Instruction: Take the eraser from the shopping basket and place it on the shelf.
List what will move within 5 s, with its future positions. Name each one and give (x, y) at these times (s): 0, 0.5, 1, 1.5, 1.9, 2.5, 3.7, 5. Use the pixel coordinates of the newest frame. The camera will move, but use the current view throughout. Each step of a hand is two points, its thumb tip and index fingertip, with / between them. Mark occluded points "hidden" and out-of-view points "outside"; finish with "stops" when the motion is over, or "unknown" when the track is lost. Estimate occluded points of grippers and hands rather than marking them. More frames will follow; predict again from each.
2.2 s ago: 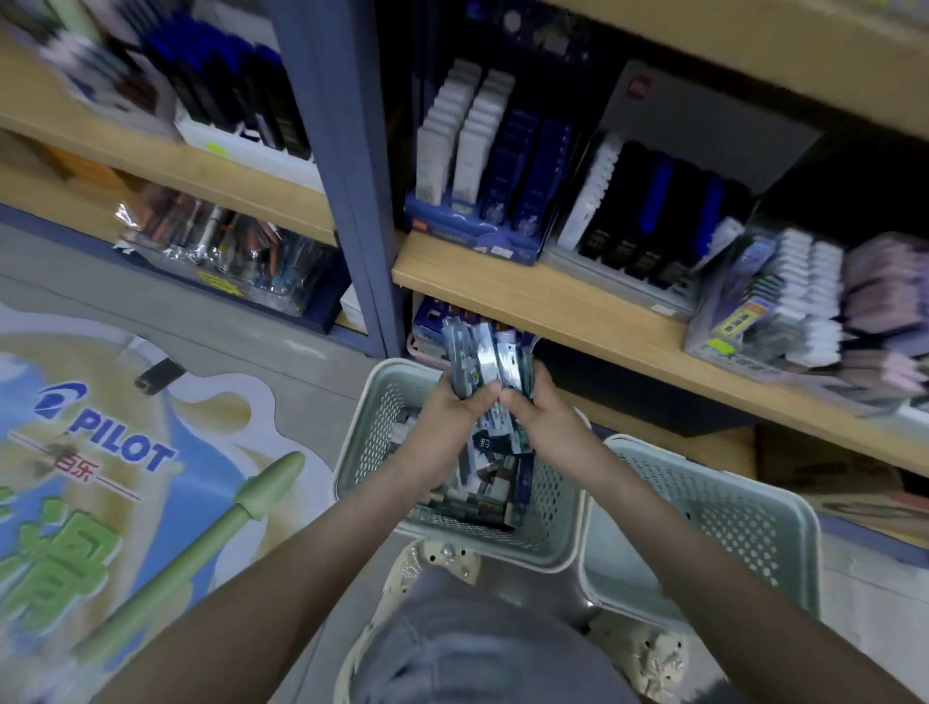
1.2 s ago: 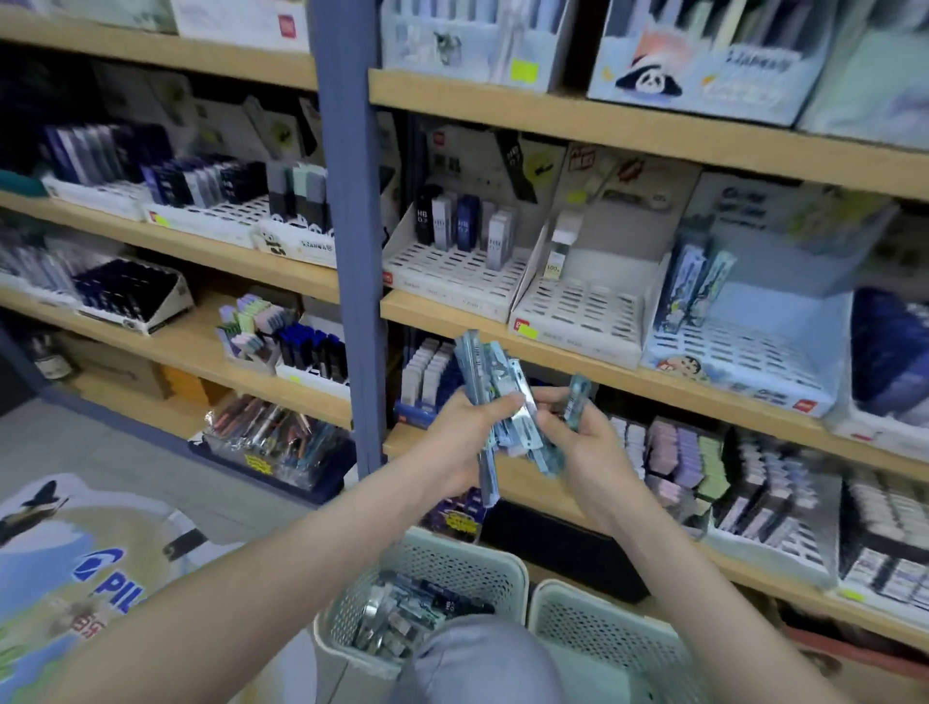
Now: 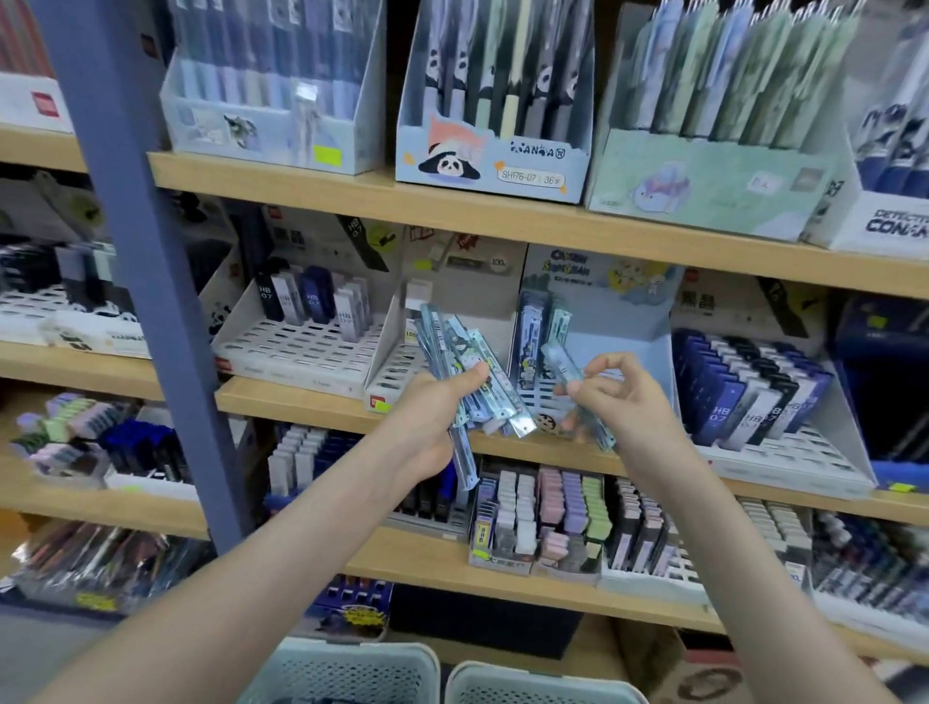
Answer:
slim teal cartoon case: (578, 395) (603, 339) (577, 347) (566, 341) (556, 334) (550, 339) (550, 339) hidden
slim teal cartoon case: hidden hidden hidden hidden hidden (510, 389) (586, 334) (546, 352)
left hand: (492, 365)/(488, 371) (483, 363)/(483, 367) (475, 355)/(476, 363) (476, 364)/(478, 367) (484, 368)/(486, 369) (502, 378)/(504, 370) (494, 370)/(493, 364) (496, 363)/(489, 357)
right hand: (570, 382)/(585, 374) (586, 343)/(578, 341) (559, 339)/(582, 354) (552, 342)/(578, 334) (546, 363)/(569, 301) (484, 416)/(503, 369) (565, 366)/(575, 355) (565, 356)/(555, 305)

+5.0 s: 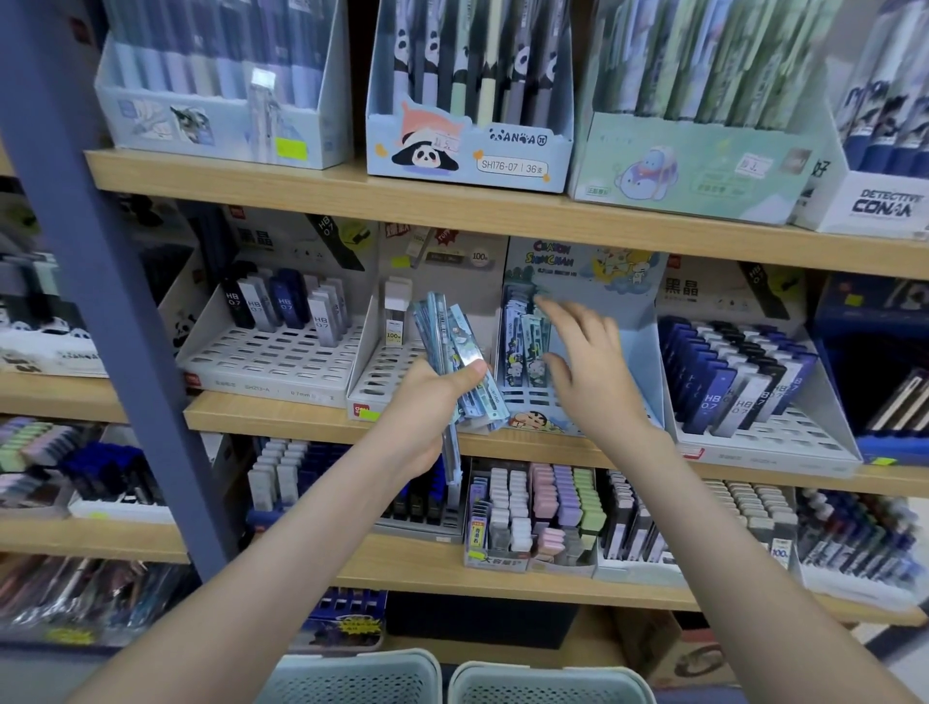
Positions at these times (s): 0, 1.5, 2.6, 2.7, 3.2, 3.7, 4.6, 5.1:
slim teal cartoon case: hidden (575, 368) (546, 349) (546, 349) (550, 343) (544, 349) (542, 348) (536, 349)
left hand: (484, 362)/(476, 356) (485, 384)/(480, 371) (499, 374)/(481, 366) (501, 372)/(479, 365) (488, 373)/(479, 361) (483, 374)/(473, 359) (484, 377)/(475, 363) (480, 386)/(478, 370)
right hand: (553, 350)/(541, 298) (603, 333)/(608, 324) (552, 317)/(551, 311) (551, 314)/(548, 304) (531, 354)/(556, 283) (530, 360)/(543, 288) (527, 372)/(540, 300) (487, 384)/(505, 321)

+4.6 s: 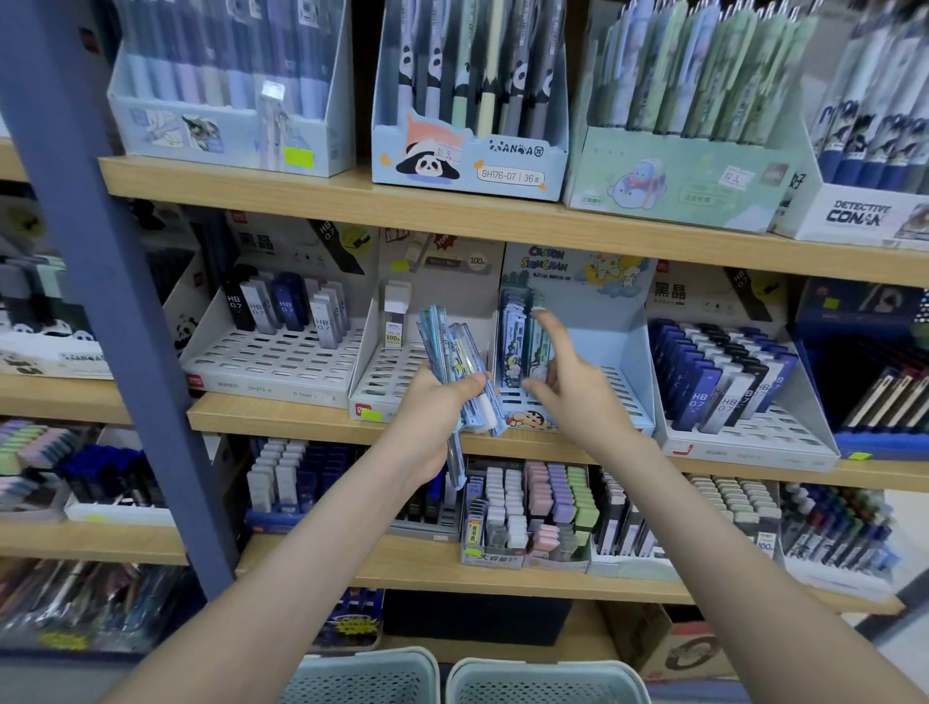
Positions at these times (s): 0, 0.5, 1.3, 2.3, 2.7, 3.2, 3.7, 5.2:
bunch of slim blue stationery cases: (457, 377) (452, 386) (445, 385) (420, 373) (422, 377) (432, 386) (400, 377) (297, 354)
slim blue cartoon case: hidden hidden (511, 384) (517, 352) (510, 353) stops
white-capped case with yellow label: hidden (470, 387) (471, 388) (442, 378) (447, 382) (460, 385) (438, 386) (389, 319)
left hand: (483, 377)/(474, 364) (479, 385)/(476, 371) (479, 386)/(485, 380) (453, 374)/(446, 366) (456, 381)/(451, 371) (468, 387)/(467, 380) (441, 382)/(451, 376) (326, 348)/(326, 346)
right hand: (524, 372)/(536, 303) (486, 383)/(503, 323) (527, 394)/(515, 385) (518, 334)/(518, 321) (521, 330)/(498, 288) (455, 442)/(455, 377) (447, 409)/(439, 396) (390, 300)/(401, 307)

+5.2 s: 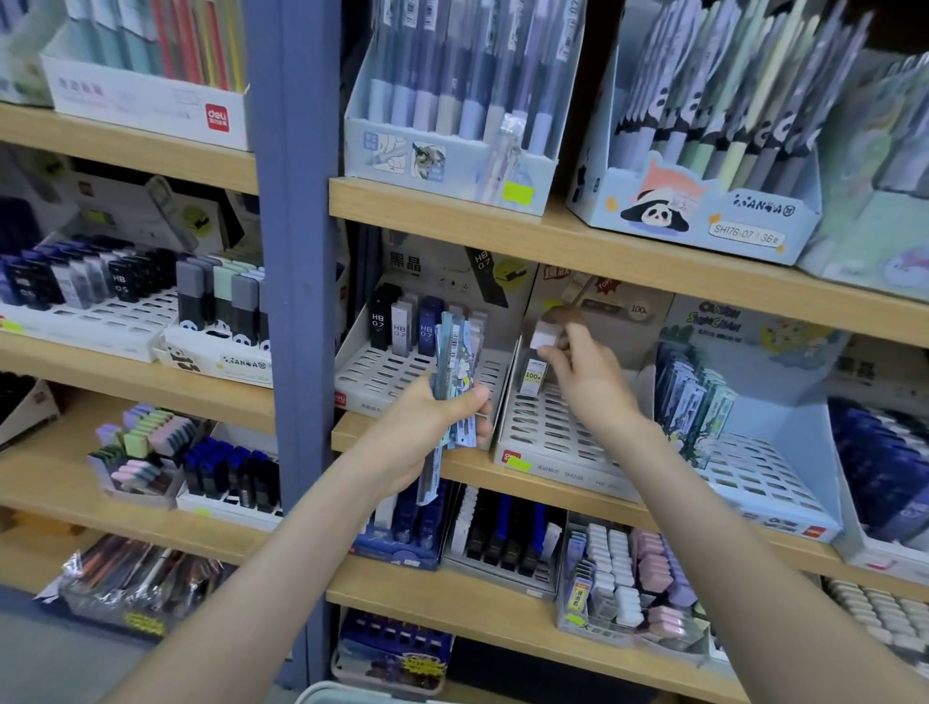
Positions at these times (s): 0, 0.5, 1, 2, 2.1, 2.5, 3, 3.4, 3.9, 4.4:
bunch of slim blue stationery cases: (454, 389) (457, 395) (494, 400) (613, 429) (611, 429) (610, 440) (605, 435) (612, 439) (609, 443) (637, 478)
slim blue cartoon case: hidden hidden (512, 378) (720, 437) (737, 432) (710, 427) (689, 422) (681, 418) (688, 425) (698, 428)
left hand: (485, 388)/(484, 385) (490, 392)/(484, 399) (531, 405)/(535, 409) (658, 434)/(655, 434) (656, 434)/(650, 436) (650, 441)/(649, 447) (647, 440)/(646, 440) (658, 442)/(653, 445) (657, 447)/(649, 448) (696, 483)/(703, 486)
right hand: (542, 340)/(551, 348) (554, 357)/(545, 334) (516, 364)/(515, 365) (727, 444)/(734, 450) (731, 433)/(754, 438) (703, 426)/(734, 442) (692, 420)/(713, 431) (682, 432)/(682, 374) (692, 431)/(692, 377) (689, 462)/(682, 410)

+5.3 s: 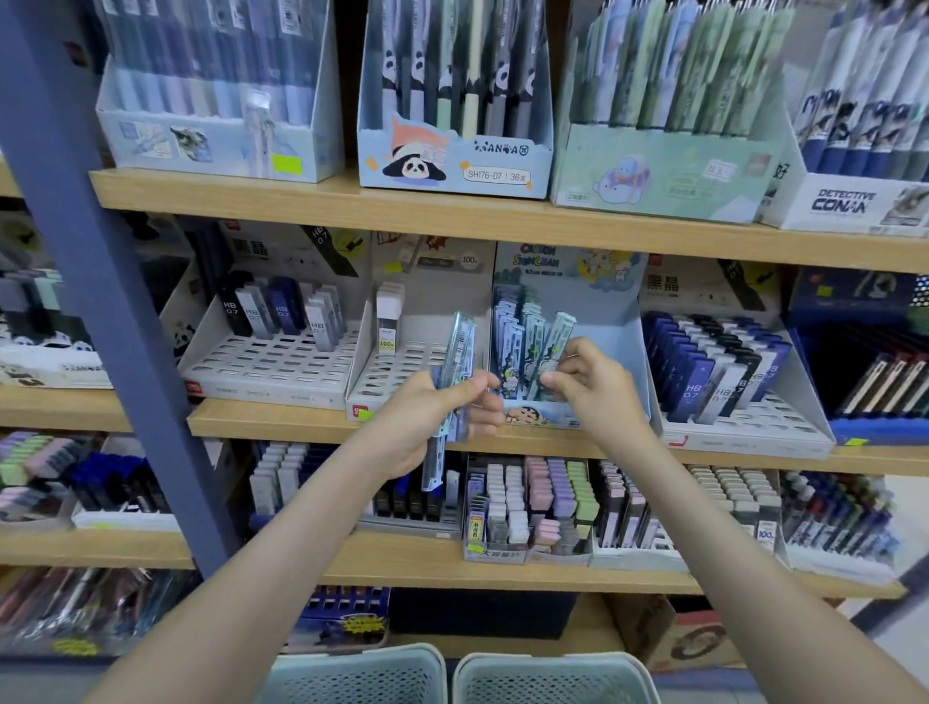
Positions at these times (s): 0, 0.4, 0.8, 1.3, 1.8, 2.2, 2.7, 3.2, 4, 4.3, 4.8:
bunch of slim blue stationery cases: (451, 392) (456, 391) (457, 390) (470, 395) (470, 379) (516, 402) (512, 390) (485, 350) (477, 357) (471, 355) (463, 348)
slim teal cartoon case: (550, 356) (547, 355) (531, 364) stops
slim blue cartoon case: hidden hidden hidden hidden hidden (584, 359) (579, 376) (605, 333) (566, 321) stops
slim teal cartoon case: hidden hidden hidden hidden hidden hidden hidden hidden (490, 333) (482, 331) (470, 322)
left hand: (487, 378)/(499, 386) (489, 378)/(501, 381) (493, 379)/(504, 383) (507, 385)/(516, 389) (505, 367)/(517, 368) (568, 401)/(586, 400) (561, 389)/(571, 388) (532, 344)/(531, 351) (496, 335)/(499, 338) (488, 330)/(491, 333) (476, 317)/(479, 324)
right hand: (541, 372)/(556, 365) (541, 372)/(558, 375) (529, 389)/(545, 387) (532, 386)/(543, 377) (563, 356)/(547, 323) (575, 354)/(566, 364) (594, 376)/(585, 351) (641, 315)/(643, 306) (582, 304)/(584, 291) (575, 301)/(564, 287) (560, 304)/(582, 279)

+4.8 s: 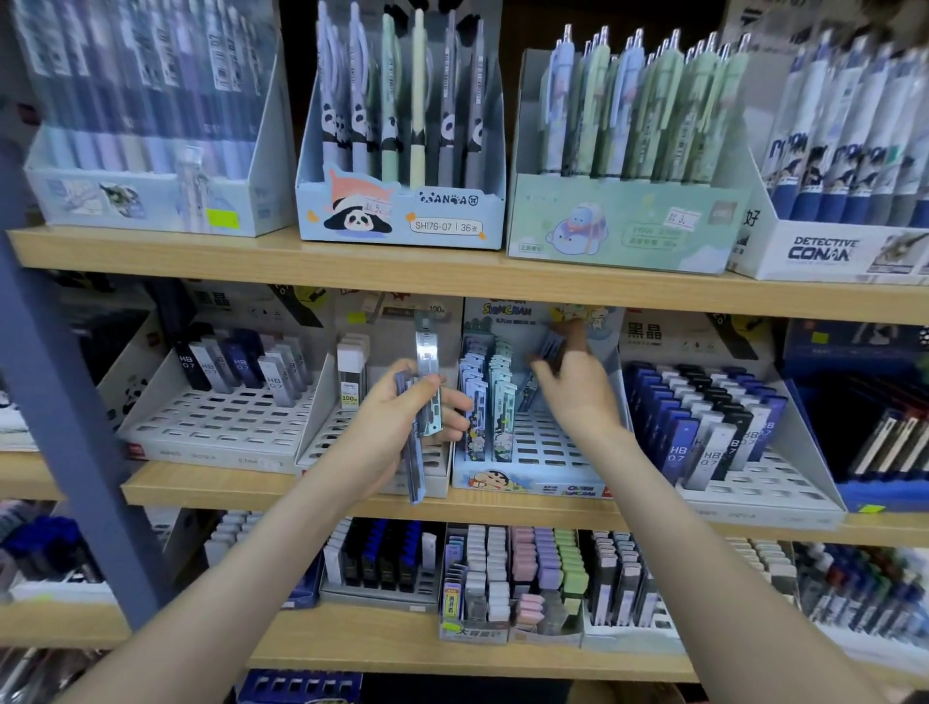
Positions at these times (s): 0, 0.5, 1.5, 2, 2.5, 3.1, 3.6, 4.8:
bunch of slim blue stationery cases: (421, 406) (427, 411) (436, 420) (449, 431) (426, 441) (437, 420) stops
slim teal cartoon case: (428, 377) (434, 384) (448, 394) (467, 404) (586, 358) (563, 378) (549, 374) (550, 373)
left hand: (436, 371)/(438, 380) (441, 377)/(441, 385) (457, 393)/(456, 396) (478, 406)/(476, 415) (482, 393)/(482, 394) (446, 383)/(454, 376) (447, 387)/(455, 375) (448, 383)/(461, 371)
right hand: (535, 353)/(559, 326) (523, 359)/(528, 335) (568, 391)/(546, 317) (544, 371)/(530, 313) (574, 373)/(577, 362) (558, 373)/(564, 386) (538, 372)/(553, 389) (564, 380)/(559, 390)

